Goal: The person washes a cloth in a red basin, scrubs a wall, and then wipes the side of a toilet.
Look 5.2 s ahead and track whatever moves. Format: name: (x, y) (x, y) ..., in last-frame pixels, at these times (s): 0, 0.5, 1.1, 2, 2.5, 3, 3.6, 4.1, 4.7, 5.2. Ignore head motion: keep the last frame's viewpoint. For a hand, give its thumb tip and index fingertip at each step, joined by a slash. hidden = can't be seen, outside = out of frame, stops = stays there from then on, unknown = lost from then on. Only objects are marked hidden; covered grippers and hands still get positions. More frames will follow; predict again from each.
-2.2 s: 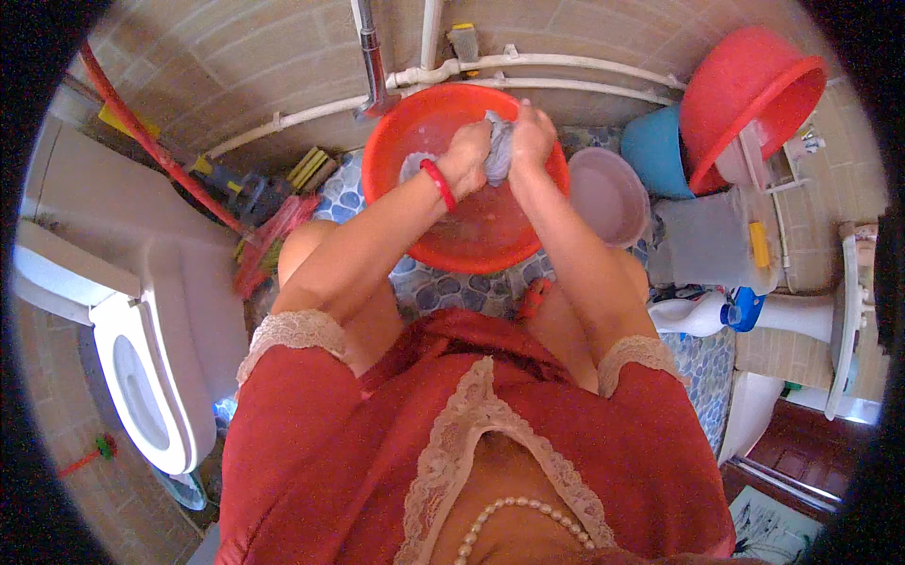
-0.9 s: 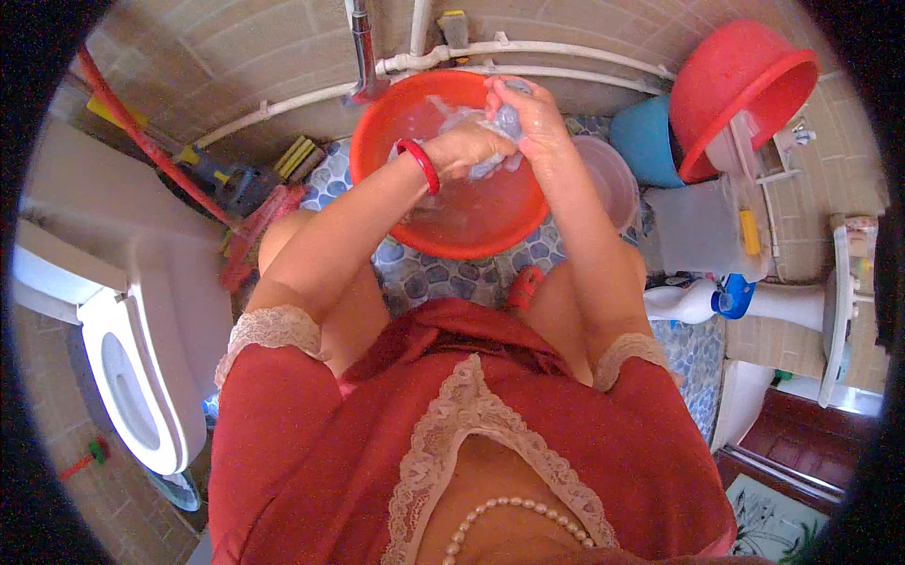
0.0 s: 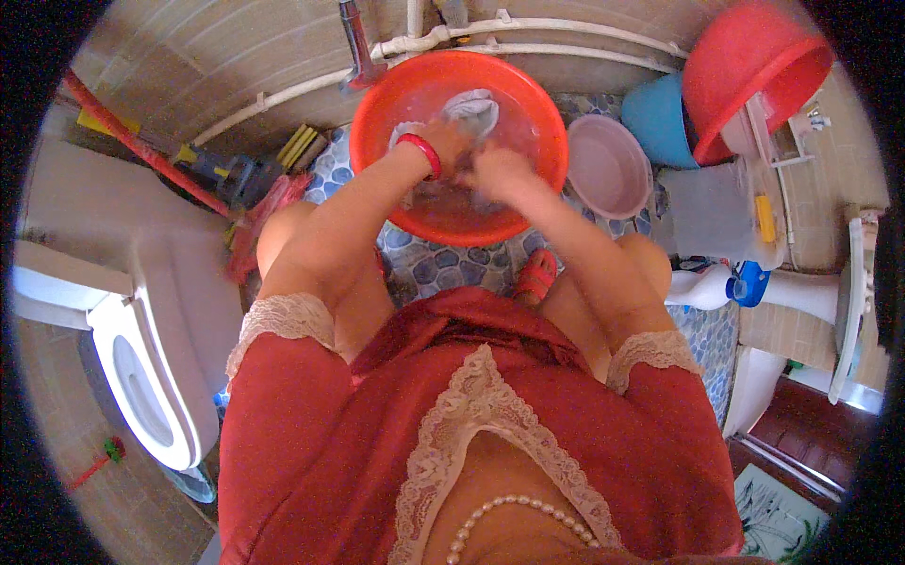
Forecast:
light grey cloth: (471, 113) (449, 124) (466, 116) (494, 112) (506, 101) (504, 140) (486, 100) (477, 130) (432, 125) (438, 100)
darker grey cloth: (464, 172) (486, 154) (508, 172) stops
left hand: (459, 167)/(465, 141) (461, 136)/(469, 119) (469, 69)/(473, 58) (467, 43)/(464, 50) (471, 73)/(474, 82) (502, 116)/(516, 107) (478, 73)/(513, 83) (461, 109)/(470, 104) (421, 258)/(423, 252) (399, 193)/(405, 189)
right hand: (472, 183)/(484, 161) (490, 188)/(474, 161) (491, 99)/(495, 97) (525, 55)/(514, 62) (545, 47)/(532, 52) (504, 65)/(499, 78) (487, 102)/(496, 91) (493, 126)/(490, 119) (470, 114)/(470, 105) (485, 106)/(485, 96)

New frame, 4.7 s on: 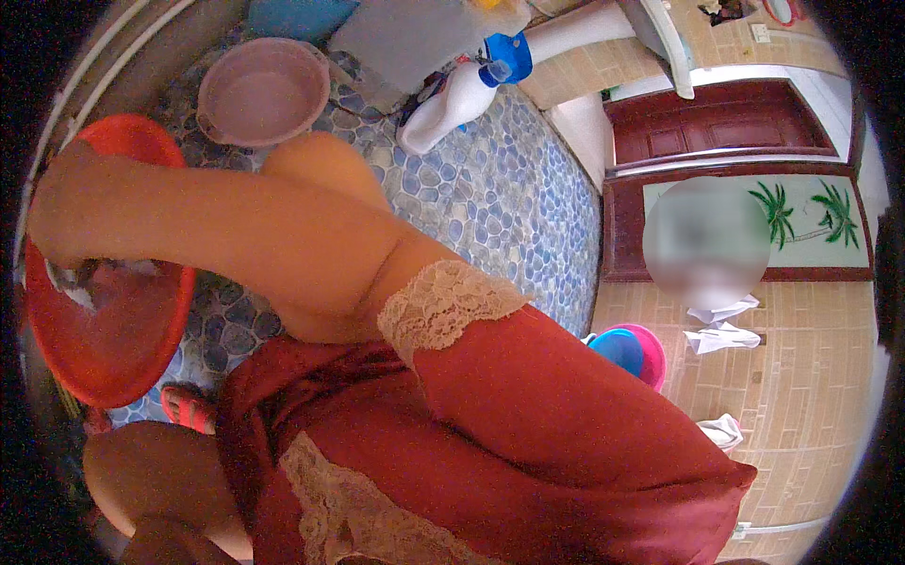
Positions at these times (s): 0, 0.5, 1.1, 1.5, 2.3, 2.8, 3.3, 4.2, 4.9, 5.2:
light grey cloth: (74, 280) (54, 260) (43, 246) (35, 261) (66, 229) (61, 237) (46, 269) (76, 249) (64, 186) hidden
yellow soap bar: (489, 4) (489, 4) (489, 4) (489, 4) outside hidden hidden hidden (66, 185) hidden
left hand: (195, 366)/(192, 356) (123, 351)/(124, 338) (71, 212)/(81, 198) (42, 255)/(49, 236) (44, 220)/(55, 196) unknown
right hand: (68, 248)/(64, 237) (63, 231)/(61, 217) (43, 257)/(37, 248) (51, 288)/(57, 245) outside unknown

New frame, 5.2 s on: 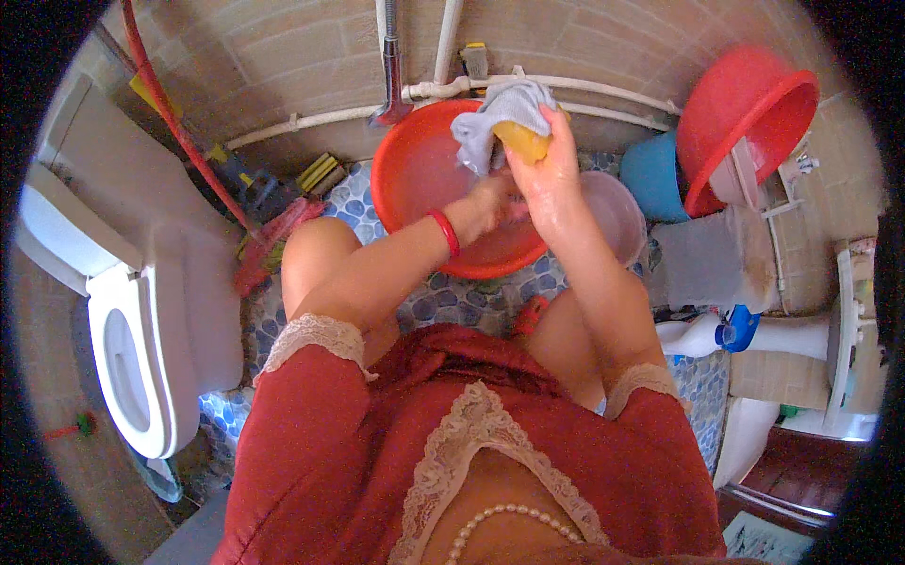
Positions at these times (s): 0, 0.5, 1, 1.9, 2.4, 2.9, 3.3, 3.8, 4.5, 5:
light grey cloth: (498, 119) (462, 160) (475, 146) (481, 157) (454, 159) (490, 154) (499, 150) (511, 134) (482, 148) (454, 130)
yellow soap bar: (522, 140) (509, 248) (485, 141) (522, 108) (481, 129) (486, 206) (481, 209) (528, 168) (502, 192) (458, 161)
left hand: (523, 171)/(533, 168) (454, 147)/(446, 148) (486, 120)/(510, 121) (500, 129)/(518, 125) (491, 146)/(498, 145) (501, 160)/(491, 156) (513, 157)/(505, 153) (524, 122)/(530, 123) (519, 154)/(510, 155) (488, 129)/(502, 126)
right hand: (547, 110)/(533, 101) (503, 227)/(502, 222) (499, 140)/(524, 104) (508, 116)/(525, 100) (471, 130)/(478, 121) (529, 152)/(490, 155) (530, 157)/(479, 150) (541, 126)/(518, 117) (516, 150)/(501, 143) (487, 151)/(503, 110)

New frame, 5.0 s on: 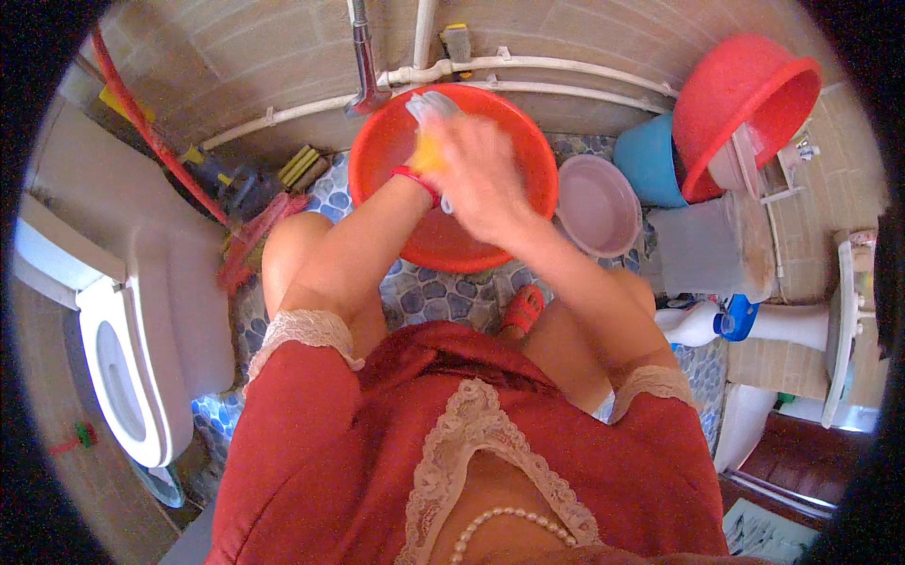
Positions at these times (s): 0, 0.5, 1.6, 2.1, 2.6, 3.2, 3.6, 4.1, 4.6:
light grey cloth: (434, 116) (437, 151) (492, 105) (444, 141) (461, 133) (451, 130) (476, 154) (529, 149) (461, 131)
yellow soap bar: (428, 153) (451, 132) (533, 125) (483, 159) (440, 141) (474, 133) (561, 113) (796, 300) (766, 255)
left hand: (471, 114)/(485, 110) (456, 122)/(479, 114) (469, 71)/(485, 64) (492, 146)/(497, 127) (500, 121)/(510, 117) (442, 113)/(465, 104) (472, 121)/(499, 121) (520, 115)/(550, 122) (494, 138)/(489, 132)
right hand: (468, 138)/(484, 93) (443, 146)/(464, 111) (526, 97)/(518, 83) (493, 133)/(483, 120) (437, 146)/(456, 95) (433, 151)/(448, 118) (516, 105)/(522, 107) (804, 286)/(800, 272) (710, 188)/(706, 180)

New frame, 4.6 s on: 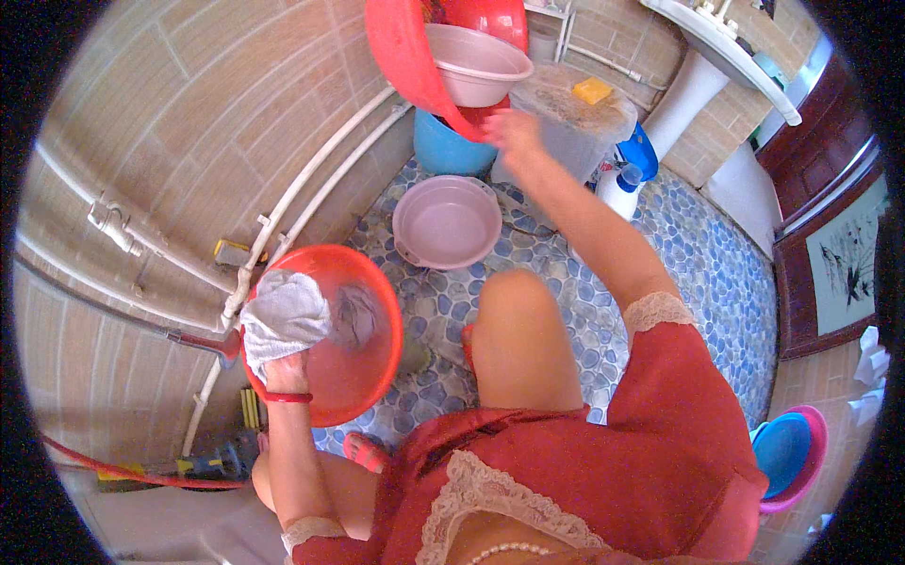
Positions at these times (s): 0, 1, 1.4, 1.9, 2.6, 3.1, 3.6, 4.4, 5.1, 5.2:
light grey cloth: (284, 318) (305, 306) (293, 299) (330, 284) (312, 303) (343, 280) (338, 284) (305, 273) (302, 303) (276, 339)
left hand: (305, 298)/(300, 296) (308, 310)/(316, 299) (281, 311)/(309, 289) (330, 278)/(337, 267) (315, 297)/(323, 289) (326, 282)/(339, 276) (312, 293)/(322, 286) (266, 305)/(304, 292) (294, 303)/(300, 289) (282, 311)/(289, 297)
right hand: (501, 111)/(494, 109) (294, 260)/(290, 248) (288, 311)/(280, 294) (309, 277)/(308, 266) (301, 314)/(303, 300) (318, 270)/(315, 264) (301, 279)/(304, 271) (288, 237)/(282, 241) (280, 303)/(279, 288) (276, 351)/(270, 335)

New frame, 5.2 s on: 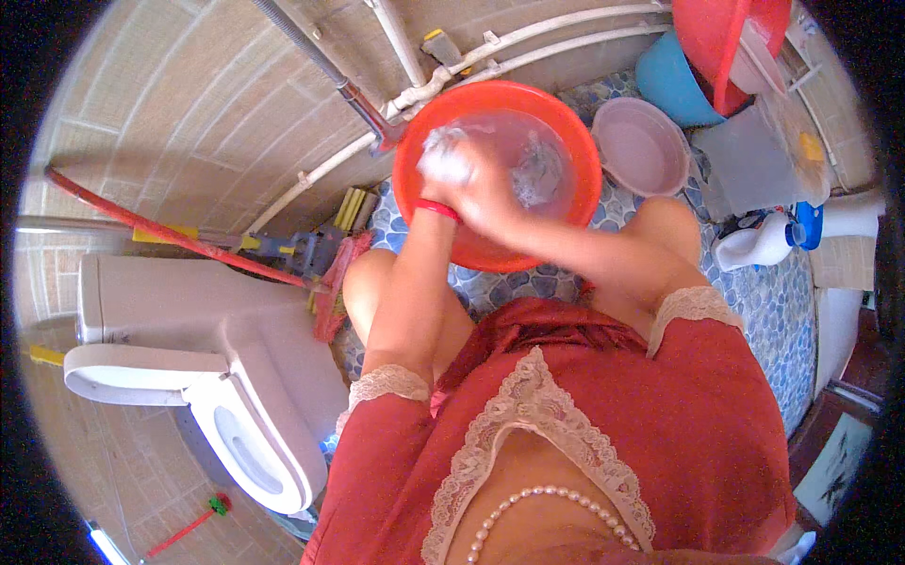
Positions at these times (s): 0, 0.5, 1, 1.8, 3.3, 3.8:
light grey cloth: (445, 155) (448, 162) (483, 132) (466, 143) (467, 137) (512, 119)
left hand: (458, 133)/(473, 122) (456, 133)/(478, 130) (476, 146)/(495, 140) (472, 143)/(487, 135) (460, 137)/(477, 129) (461, 128)/(491, 129)
right hand: (451, 167)/(455, 148) (454, 163)/(464, 151) (485, 134)/(494, 125) (467, 153)/(469, 141) (468, 145)/(477, 132) (492, 92)/(499, 83)

